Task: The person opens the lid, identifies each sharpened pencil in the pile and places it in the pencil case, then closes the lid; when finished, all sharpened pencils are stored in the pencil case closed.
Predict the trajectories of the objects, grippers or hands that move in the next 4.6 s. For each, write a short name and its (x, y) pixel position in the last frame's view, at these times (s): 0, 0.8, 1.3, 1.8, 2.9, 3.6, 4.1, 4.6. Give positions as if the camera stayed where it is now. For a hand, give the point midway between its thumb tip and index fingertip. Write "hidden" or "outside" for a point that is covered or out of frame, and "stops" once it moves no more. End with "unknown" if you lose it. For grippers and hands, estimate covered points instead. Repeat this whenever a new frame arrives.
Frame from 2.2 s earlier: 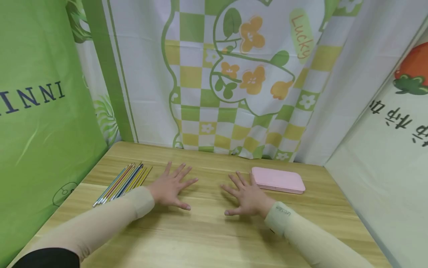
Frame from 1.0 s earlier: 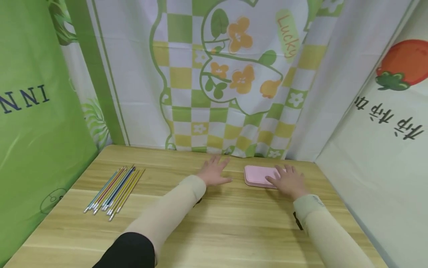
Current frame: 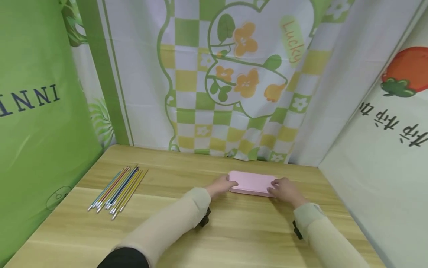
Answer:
pink pencil case: (253, 183) (217, 190) (209, 193) (208, 192) (206, 192) (205, 190) (202, 188) (198, 187)
left hand: (237, 180) (201, 186) (191, 192) (192, 190) (190, 194) (188, 196) (184, 196) (180, 195)
right hand: (271, 186) (239, 195) (232, 199) (216, 198) (215, 171) (213, 163) (215, 167) (223, 192)

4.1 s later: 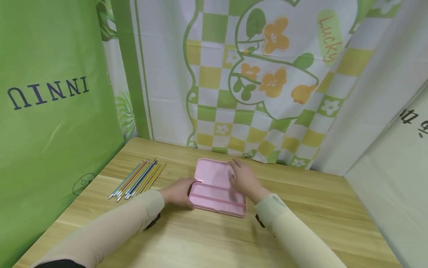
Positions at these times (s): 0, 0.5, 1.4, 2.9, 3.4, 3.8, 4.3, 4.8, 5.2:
teal pencil: (125, 180) (125, 180) (125, 180) (125, 180) (143, 174) (155, 169) (169, 164) (199, 180) (208, 191)
right hand: (233, 168) (240, 194) (236, 197) stops

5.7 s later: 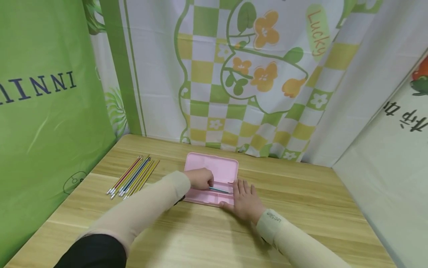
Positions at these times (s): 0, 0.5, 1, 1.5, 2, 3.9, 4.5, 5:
yellow pencil: hidden hidden hidden hidden hidden (125, 171) (162, 159) (187, 171)
left hand: (213, 187) (212, 186) (212, 186) (207, 177) (156, 160) (132, 170) (169, 159) (191, 171)

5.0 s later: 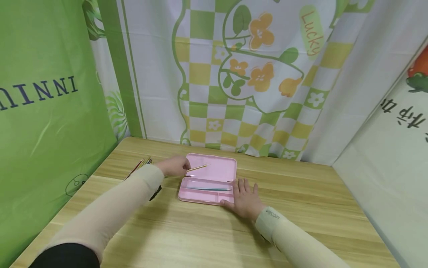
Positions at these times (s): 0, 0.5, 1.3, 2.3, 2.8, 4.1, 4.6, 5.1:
yellow pencil: (187, 171) (203, 179) (210, 182) (208, 186) stops
red pencil: (134, 170) (134, 170) (134, 170) hidden hidden hidden hidden (148, 166)
left hand: (191, 171) (207, 178) (213, 183) (177, 167) (149, 164) unknown

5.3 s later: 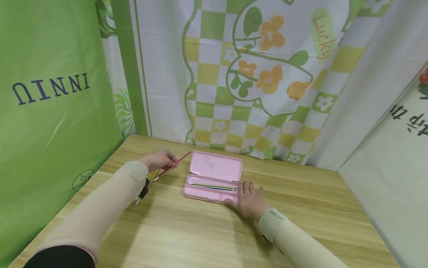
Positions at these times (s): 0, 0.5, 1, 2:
red pencil: (173, 165) (197, 170) (206, 176) (211, 182)
left hand: (180, 165) (204, 171) (210, 176) (207, 171)

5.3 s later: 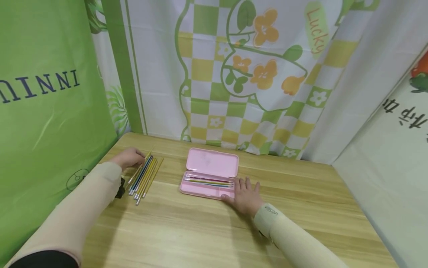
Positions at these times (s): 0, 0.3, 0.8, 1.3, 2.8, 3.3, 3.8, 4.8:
yellow pencil: (140, 167) (162, 161) (180, 168) (200, 173) (210, 179) stops
left hand: (150, 160) (169, 158) (188, 165) (204, 173) (215, 176) (207, 167) (169, 155) (142, 174)

